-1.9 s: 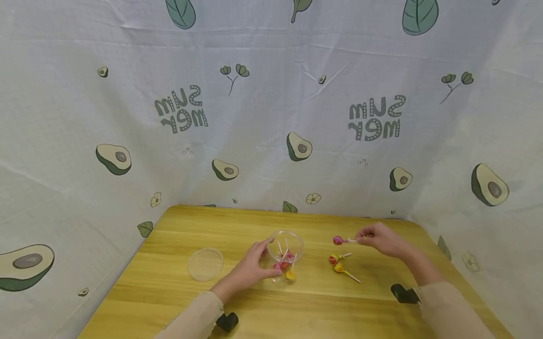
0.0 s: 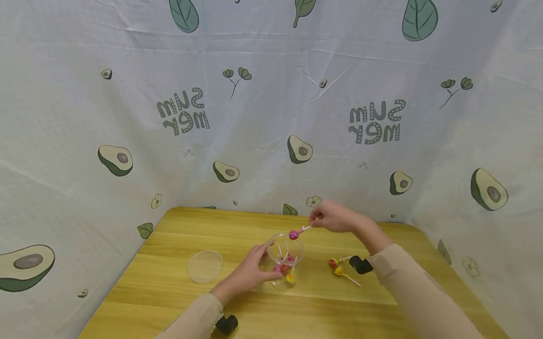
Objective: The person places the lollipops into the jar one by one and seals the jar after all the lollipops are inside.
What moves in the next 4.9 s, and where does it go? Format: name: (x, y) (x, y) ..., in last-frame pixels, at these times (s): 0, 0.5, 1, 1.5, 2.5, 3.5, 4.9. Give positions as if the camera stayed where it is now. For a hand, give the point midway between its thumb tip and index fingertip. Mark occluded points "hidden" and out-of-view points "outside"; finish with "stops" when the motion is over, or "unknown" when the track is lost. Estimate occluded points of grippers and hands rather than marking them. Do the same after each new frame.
pink lollipop: (295, 234) (284, 240) (276, 245) (274, 251) hidden hidden hidden
right hand: (322, 227) (308, 230) (297, 235) (295, 241) (295, 247) (311, 238) (353, 248)

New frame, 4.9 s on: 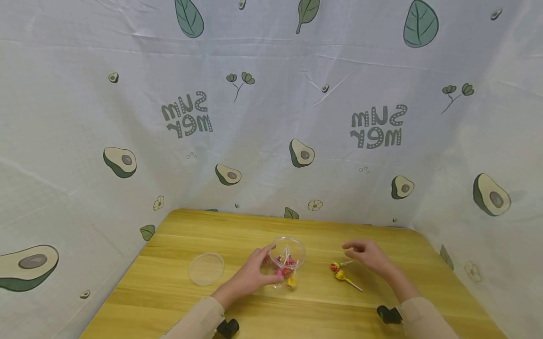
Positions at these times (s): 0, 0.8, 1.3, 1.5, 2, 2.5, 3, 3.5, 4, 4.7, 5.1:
yellow and red lollipop: (337, 266) (337, 266) (337, 266) (337, 266) (338, 266) (337, 265) (335, 262) (335, 259) (333, 253) (328, 243) (324, 238)
right hand: (355, 253) (362, 258) (361, 262) (360, 264) (360, 265) (360, 267) (361, 267) (362, 264) (360, 257) (355, 245) (351, 239)

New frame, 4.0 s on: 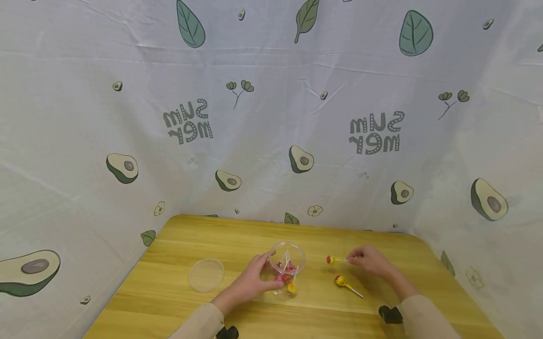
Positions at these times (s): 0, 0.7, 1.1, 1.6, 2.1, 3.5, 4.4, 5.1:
yellow and red lollipop: (333, 259) (327, 249) (324, 244) (314, 242) (303, 243) (282, 263) (280, 277) (283, 290)
right hand: (359, 263) (355, 251) (351, 245) (340, 240) (328, 239) (300, 253) (303, 265) (299, 265)

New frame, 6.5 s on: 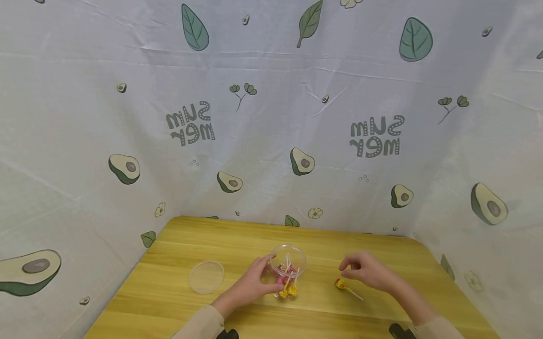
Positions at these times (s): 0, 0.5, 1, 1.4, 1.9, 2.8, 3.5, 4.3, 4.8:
yellow and red lollipop: (343, 285) (343, 285) (343, 285) (343, 285) (343, 285) (343, 285) (339, 288) (334, 275) (326, 263)
right hand: (351, 275) (360, 281) (366, 289) (366, 294) (368, 298) (369, 300) (368, 300) (361, 283) (354, 268)

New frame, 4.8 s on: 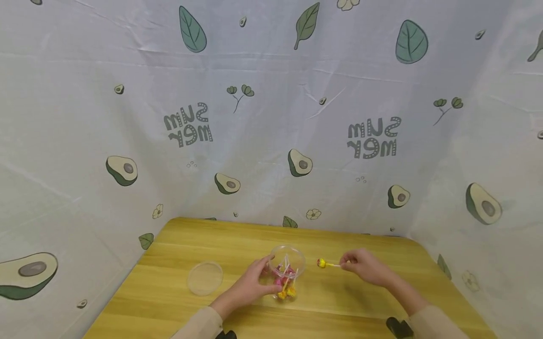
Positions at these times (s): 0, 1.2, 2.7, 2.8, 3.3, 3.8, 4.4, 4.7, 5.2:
yellow and red lollipop: (324, 264) (298, 246) (278, 264) (277, 266) (275, 273) (273, 277) stops
left hand: (288, 271) (288, 272) (288, 272) (288, 272) (288, 272) (287, 272) (287, 273) (278, 272) (254, 275)
right hand: (352, 269) (325, 247) (301, 257) (300, 257) (300, 261) (299, 263) (290, 254) (279, 253) (252, 266)

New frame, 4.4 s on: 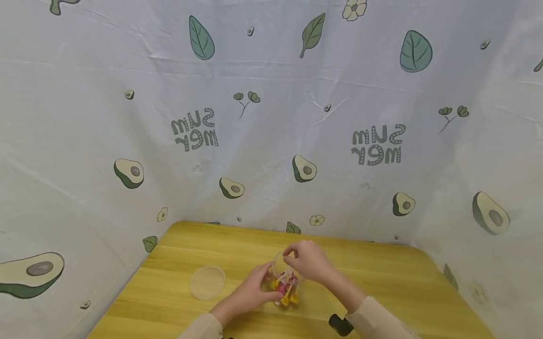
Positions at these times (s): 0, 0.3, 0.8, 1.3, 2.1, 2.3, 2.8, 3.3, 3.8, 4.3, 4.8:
round clear plastic jar lid: (208, 282) (208, 282) (208, 282) (208, 283) (208, 283) (208, 283) (208, 282) (209, 283) (210, 278) (214, 275) (221, 272)
left hand: (290, 279) (281, 278) (256, 281) (234, 280) (207, 291) (204, 292) (207, 291) (207, 292) (208, 284) (213, 279) (218, 275)
right hand: (293, 260) (282, 259) (255, 271) (232, 287) (230, 290) (229, 290) (226, 289) (227, 289) (227, 282) (232, 279) (239, 275)

